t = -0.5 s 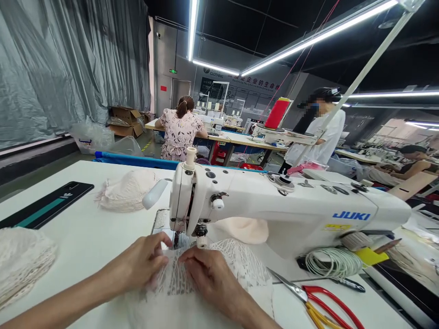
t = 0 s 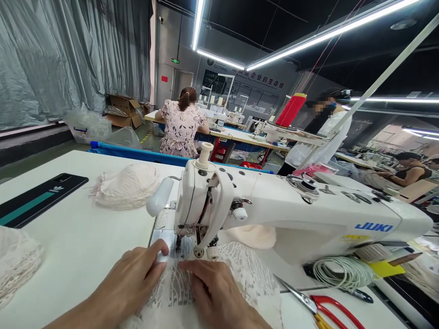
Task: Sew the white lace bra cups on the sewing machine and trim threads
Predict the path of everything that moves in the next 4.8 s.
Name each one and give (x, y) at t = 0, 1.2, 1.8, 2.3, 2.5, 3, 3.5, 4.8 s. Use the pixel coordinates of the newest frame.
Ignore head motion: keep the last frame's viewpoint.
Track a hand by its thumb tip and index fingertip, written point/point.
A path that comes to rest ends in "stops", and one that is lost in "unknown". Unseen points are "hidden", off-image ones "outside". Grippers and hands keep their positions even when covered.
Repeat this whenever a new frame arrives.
white lace bra cup: (171, 292) (176, 288) (172, 273) (179, 270) (177, 268) (177, 272) (176, 270) (178, 263)
left hand: (160, 258)/(165, 258) (157, 267)/(172, 275) (169, 234)/(167, 250) (169, 288)/(168, 300) (164, 274)/(165, 293) (166, 262)/(175, 274) (164, 275)/(167, 294) (170, 282)/(180, 283)
right hand: (197, 278)/(179, 267) (182, 280)/(184, 270) (180, 271)/(183, 248) (186, 296)/(185, 299) (176, 305)/(183, 289) (177, 282)/(184, 280) (183, 293)/(187, 294) outside/(182, 281)

